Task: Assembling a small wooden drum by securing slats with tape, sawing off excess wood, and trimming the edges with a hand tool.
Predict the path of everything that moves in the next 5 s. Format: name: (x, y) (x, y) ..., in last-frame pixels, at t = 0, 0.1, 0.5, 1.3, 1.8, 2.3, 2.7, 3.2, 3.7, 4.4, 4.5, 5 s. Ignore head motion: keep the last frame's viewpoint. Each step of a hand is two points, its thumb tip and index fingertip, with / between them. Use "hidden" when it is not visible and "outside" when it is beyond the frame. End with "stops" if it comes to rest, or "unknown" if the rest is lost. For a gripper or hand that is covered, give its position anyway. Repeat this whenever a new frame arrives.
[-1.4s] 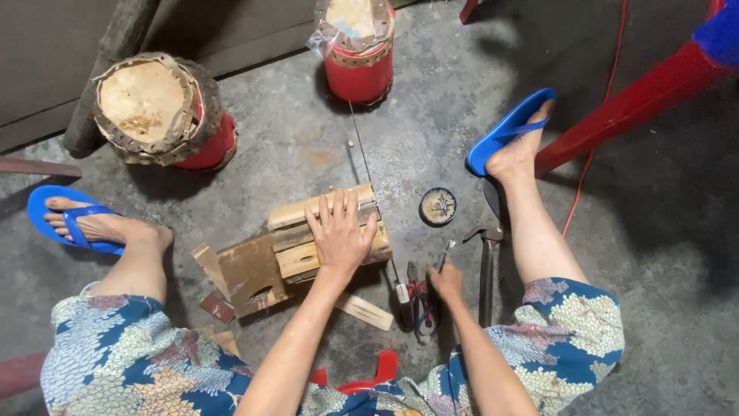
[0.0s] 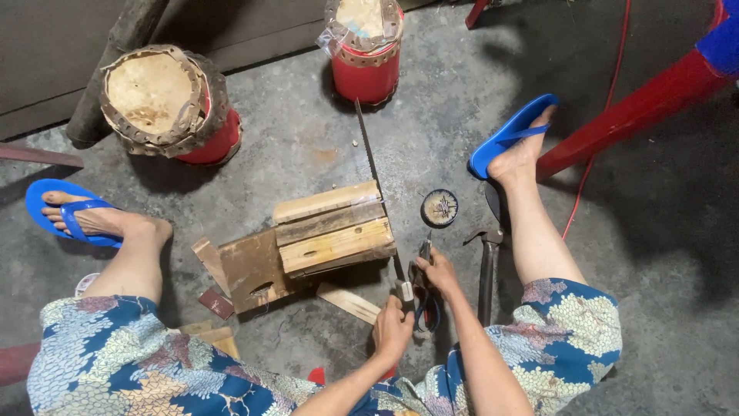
wooden slat drum body: (333, 229) (333, 229) (333, 229) (333, 229) (333, 229) (333, 229) (333, 229) (329, 223) (327, 224) (326, 225) (327, 225) (323, 214)
black-handled metal shears: (427, 283) (426, 284) (428, 288) (427, 287) (469, 286) stops
left hand: (409, 316)/(400, 306) (411, 313)/(398, 302) (409, 312)/(396, 300) (414, 309)/(403, 295) (411, 311)/(401, 296) (405, 315)/(401, 300) (379, 256)/(370, 207) (359, 253)/(364, 195) (354, 215)/(336, 186) (357, 218)/(338, 194) (357, 218)/(338, 194) (354, 200)/(334, 179)
right hand: (419, 261)/(428, 253) (418, 263)/(419, 259) (425, 258)/(430, 254) (416, 262)/(417, 255) (453, 262)/(461, 248) (399, 305)/(404, 287) (386, 298)/(395, 288) (387, 292)/(392, 282) (393, 313)/(398, 292) (373, 303)/(378, 271) (374, 303)/(378, 271) (369, 293)/(372, 257)

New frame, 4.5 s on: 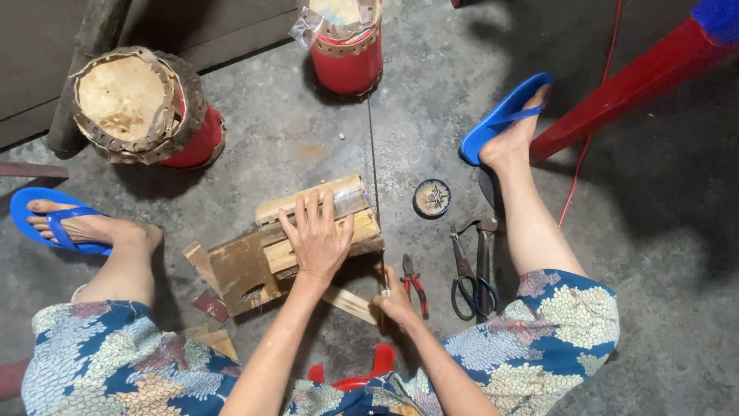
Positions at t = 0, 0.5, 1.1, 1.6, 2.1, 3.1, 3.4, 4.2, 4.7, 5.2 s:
wooden slat drum body: (320, 224) (316, 213) stops
long hand saw: (376, 207) (374, 200) (367, 200) (367, 218) (365, 209) (361, 197) (366, 200) (365, 203) stops
left hand: (350, 215)/(330, 192) (346, 197)/(324, 177) (334, 182)/(313, 169) (329, 184)/(312, 169) (334, 186)/(314, 168) (334, 185)/(318, 170) (335, 186)/(319, 170) (372, 226)/(365, 172) (368, 222)/(360, 176) (371, 227)/(361, 180)
right hand: (374, 299)/(376, 266) (368, 289)/(369, 253) (393, 271)/(395, 252) (396, 291)/(395, 270) (395, 277)/(393, 257) (391, 266)/(389, 247) (396, 274)/(393, 254) (397, 277)/(395, 257) stops

